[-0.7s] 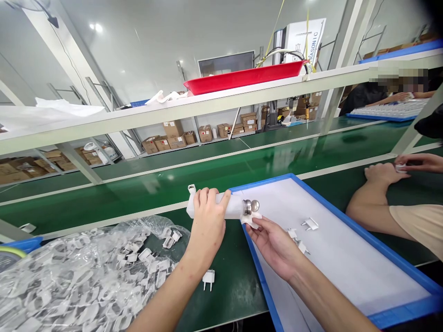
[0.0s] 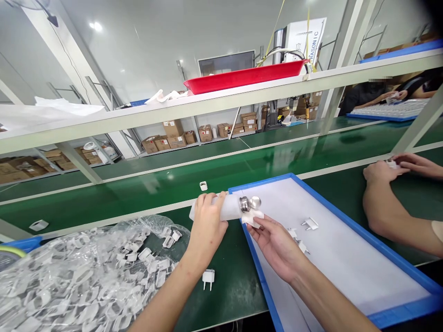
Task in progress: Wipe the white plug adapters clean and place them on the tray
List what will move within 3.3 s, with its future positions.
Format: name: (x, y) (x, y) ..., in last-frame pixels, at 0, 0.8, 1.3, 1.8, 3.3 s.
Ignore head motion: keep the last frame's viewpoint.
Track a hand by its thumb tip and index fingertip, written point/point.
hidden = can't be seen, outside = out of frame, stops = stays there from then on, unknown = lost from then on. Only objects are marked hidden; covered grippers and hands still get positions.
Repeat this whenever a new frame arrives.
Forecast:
white dispenser bottle with metal cap: (223, 207) (209, 197) (212, 199) stops
white wiping cloth: (252, 218) (252, 226) (253, 283) (234, 306) (215, 306)
white plug adapter: (208, 277) (208, 277) (208, 277) (211, 286) (214, 286)
left hand: (216, 219)/(227, 194) (219, 200)/(212, 196) (209, 214)/(205, 202) (204, 291)/(217, 275) (197, 293)/(215, 280)
right hand: (252, 214)/(251, 211) (255, 224)/(250, 218) (258, 275)/(253, 275) (236, 298)/(226, 296) (222, 325)/(210, 298)

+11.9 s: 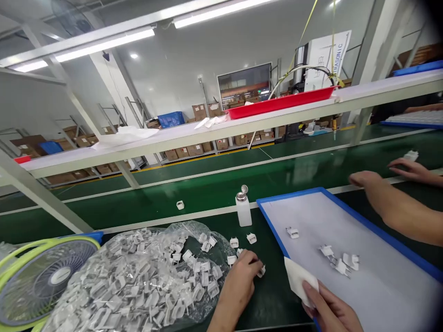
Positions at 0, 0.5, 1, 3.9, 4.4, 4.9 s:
white wiping cloth: hidden (274, 284) (265, 308) hidden hidden (299, 293)
white plug adapter: (261, 270) (260, 290) (260, 291) (317, 239) (329, 232) (329, 232)
white plug adapter: (251, 238) (251, 238) (251, 238) (251, 238) (253, 262) (254, 295)
left hand: (248, 269)/(265, 269) (255, 303)/(259, 283) (246, 295)/(262, 290) (320, 247)/(307, 228) (256, 232)/(256, 231) (254, 293)/(266, 285)

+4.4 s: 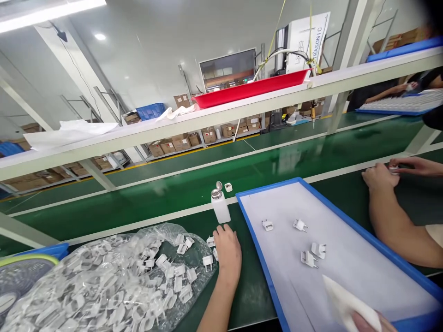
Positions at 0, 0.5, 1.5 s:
white wiping cloth: hidden (266, 296) (232, 295)
white plug adapter: (229, 261) (230, 295) hidden
left hand: (231, 232)/(232, 230) (225, 298)/(238, 287) (217, 293)/(228, 286)

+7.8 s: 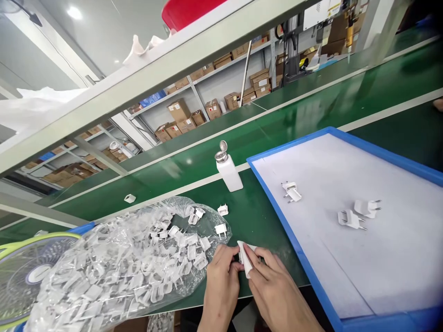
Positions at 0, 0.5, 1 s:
right hand: (254, 274)/(239, 266) (252, 270)/(238, 255) (252, 269)/(238, 248)

